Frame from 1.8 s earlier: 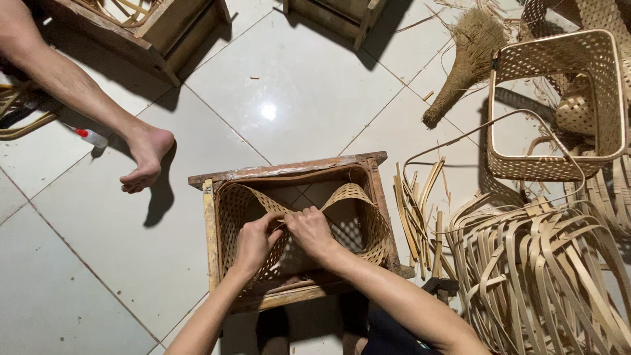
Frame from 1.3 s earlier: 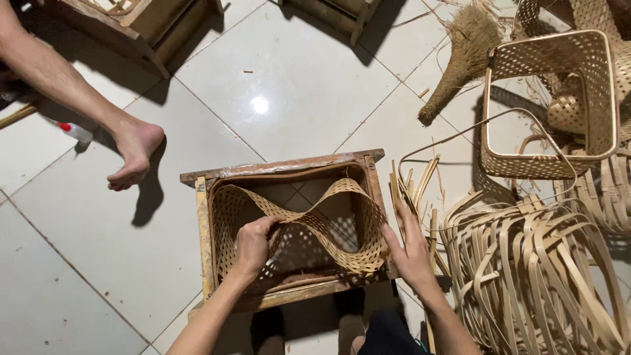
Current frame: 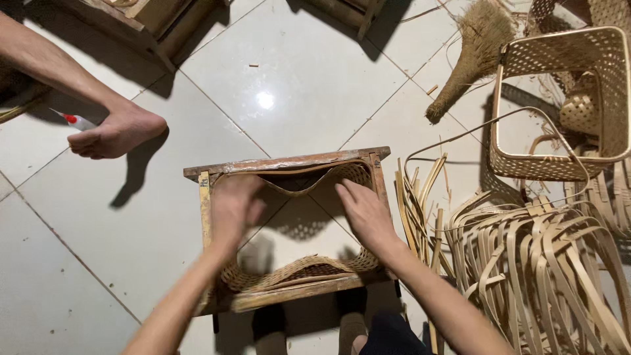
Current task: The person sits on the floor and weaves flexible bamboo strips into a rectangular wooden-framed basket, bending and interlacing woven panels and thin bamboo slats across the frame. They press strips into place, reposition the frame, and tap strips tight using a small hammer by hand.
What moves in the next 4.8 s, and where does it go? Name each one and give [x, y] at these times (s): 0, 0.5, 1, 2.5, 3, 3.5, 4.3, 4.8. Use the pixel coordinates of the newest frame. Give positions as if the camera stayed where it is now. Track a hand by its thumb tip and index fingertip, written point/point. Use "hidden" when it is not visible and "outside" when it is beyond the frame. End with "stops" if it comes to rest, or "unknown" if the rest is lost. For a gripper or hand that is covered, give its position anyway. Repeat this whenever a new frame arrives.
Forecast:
woven bamboo panel loop: [298, 229] [299, 231] [298, 234] [294, 234] [291, 234] [285, 239] [299, 227] [299, 227]
thin bamboo hoop: [498, 161] [498, 161] [498, 161] [498, 161] [498, 161] [498, 161] [470, 122] [318, 180]
left hand: [256, 203]/[258, 183] [226, 191]/[230, 161] [322, 278]/[324, 275] [307, 191]/[298, 157] [303, 177]/[304, 153] [301, 305]/[310, 285] [321, 270]/[317, 230] [324, 256]/[331, 244]
right hand: [360, 205]/[343, 185] [317, 188]/[305, 177] [358, 175]/[358, 143] [292, 201]/[279, 191] [295, 213]/[303, 221] [301, 284]/[293, 275] [466, 209]/[465, 204] [441, 178]/[415, 158]

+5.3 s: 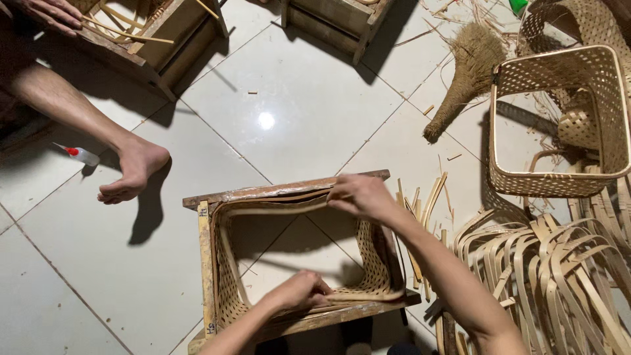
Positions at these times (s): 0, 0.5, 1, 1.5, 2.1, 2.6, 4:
thin bamboo hoop: [311, 251] [299, 253] [296, 252] [298, 247] [294, 256] [293, 257] hidden
left hand: [327, 302]/[329, 293] [310, 302]/[312, 297] [368, 261]/[365, 231] [283, 228]/[284, 212] [284, 222]/[285, 225] [277, 245]/[283, 227] [307, 318]/[309, 306]
right hand: [331, 203]/[333, 198] [358, 194]/[363, 197] [370, 215]/[361, 199] [380, 232]/[360, 209] [361, 258]/[353, 232] [313, 296]/[309, 298] [318, 313]/[319, 303]

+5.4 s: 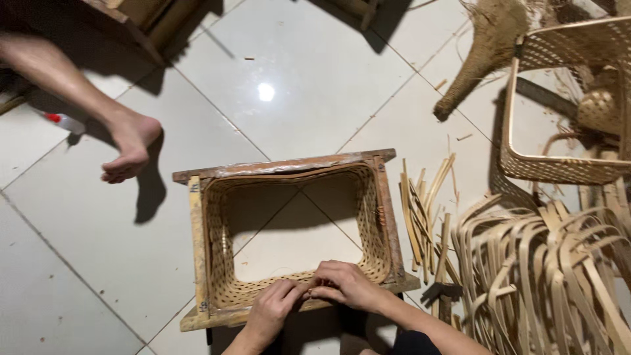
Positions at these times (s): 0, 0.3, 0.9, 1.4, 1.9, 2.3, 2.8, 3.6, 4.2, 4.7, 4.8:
bent bamboo rim strip: hidden hidden hidden hidden hidden hidden hidden outside [322, 224] [306, 211] [305, 215]
left hand: [303, 300]/[304, 286] [299, 296]/[303, 281] [308, 300]/[304, 273] [277, 176]/[297, 161] [277, 179]/[288, 168] [283, 176]/[289, 161] [267, 205]/[279, 175] [225, 276]/[225, 260] [245, 301]/[244, 281] [252, 315]/[236, 287] [252, 320]/[236, 285]
right hand: [313, 296]/[316, 286] [321, 291]/[315, 282] [320, 310]/[318, 289] [319, 278]/[317, 257] [314, 174]/[308, 169] [307, 175]/[307, 168] [480, 279]/[484, 266] outside [317, 294]/[291, 286] [295, 285]/[286, 278] [291, 285]/[285, 278]

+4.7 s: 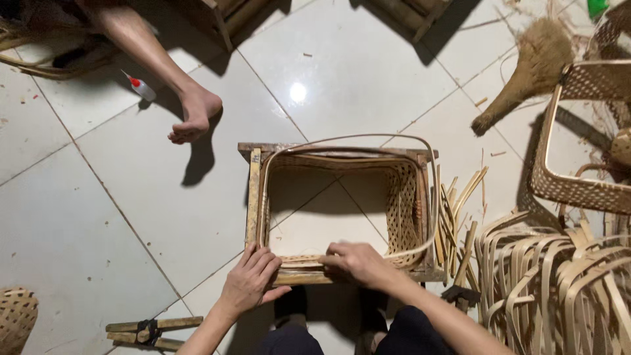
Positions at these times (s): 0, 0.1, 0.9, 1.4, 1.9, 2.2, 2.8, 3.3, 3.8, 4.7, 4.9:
bent bamboo rim strip: [347, 201] [345, 204] [337, 214] [329, 197] [328, 209] [331, 211] [327, 216] [330, 214] [327, 218] [326, 229] [329, 229]
rectangular wooden frame: [340, 213] [340, 213] [340, 213] [340, 213] [340, 213] [340, 213] [340, 213] [328, 229] [322, 237] stops
left hand: [287, 287]/[276, 260] [286, 292]/[275, 258] [272, 278]/[269, 274] [271, 279]/[269, 274] [273, 282]/[269, 274] [270, 278]/[268, 273] [278, 292]/[266, 273] [279, 282]/[270, 271] [281, 302]/[273, 279] [284, 292]/[272, 273] [251, 208]/[242, 205]
right hand: [329, 266]/[321, 259] [326, 265]/[320, 259] [425, 191]/[441, 178] [414, 157]/[413, 166] [416, 183]/[414, 181] [409, 200]/[422, 193] [410, 281]/[402, 266] [411, 273]/[402, 259] [397, 274]/[401, 258] [338, 161]/[331, 155] [341, 167]/[331, 164]

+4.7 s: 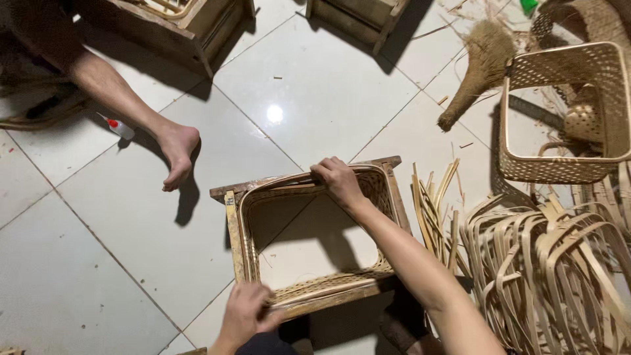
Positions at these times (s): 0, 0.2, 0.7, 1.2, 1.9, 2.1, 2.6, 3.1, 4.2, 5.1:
bent bamboo rim strip: [317, 237] [320, 237] [319, 241] [318, 239] [315, 238] [312, 239] [306, 242] [304, 245] [312, 246] [321, 247]
left hand: [284, 305]/[271, 288] [242, 228]/[232, 226] [245, 219]/[226, 220] [296, 210]/[307, 182] [318, 195]/[326, 182] [317, 194]/[326, 182] [320, 212]/[323, 210] [320, 213]/[320, 212] [321, 212]/[321, 181] [334, 208]/[313, 178]
right hand: [319, 170]/[312, 165] [323, 175]/[312, 174] [330, 203]/[325, 199] [327, 197]/[321, 192] [397, 221]/[404, 209] [402, 218]/[404, 206] [398, 218]/[398, 208] [393, 217]/[398, 213] [372, 299]/[373, 283] [312, 300]/[321, 294]

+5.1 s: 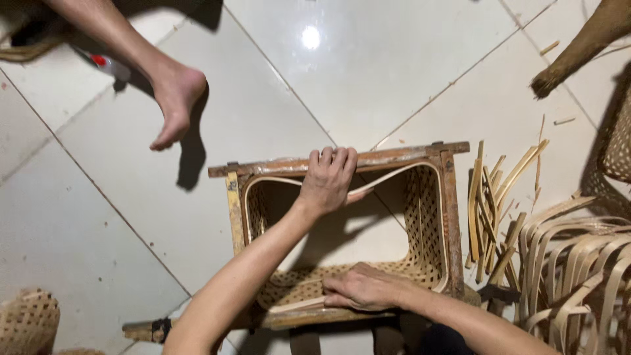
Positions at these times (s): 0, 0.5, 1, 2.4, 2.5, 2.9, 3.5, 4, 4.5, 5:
bent bamboo rim strip: [344, 240] [342, 238] [323, 240] [346, 235] [348, 230] [350, 226] [349, 225] [345, 235] [341, 236] [333, 249]
left hand: [367, 191]/[345, 150] [367, 182]/[346, 155] [362, 238]/[363, 206] [365, 312]/[355, 271] [365, 316]/[356, 280] [360, 306]/[359, 278] [358, 308]/[359, 280] [376, 179]/[351, 140] [371, 175]/[348, 155] [330, 245]/[313, 206]
right hand: [325, 302]/[337, 292] [323, 296]/[333, 283] [411, 293]/[416, 284] [290, 225]/[294, 225] [262, 229]/[274, 226] [254, 229]/[267, 228] [253, 231]/[261, 229] [243, 239]/[256, 233] [243, 248]/[248, 240] [375, 258]/[369, 253]

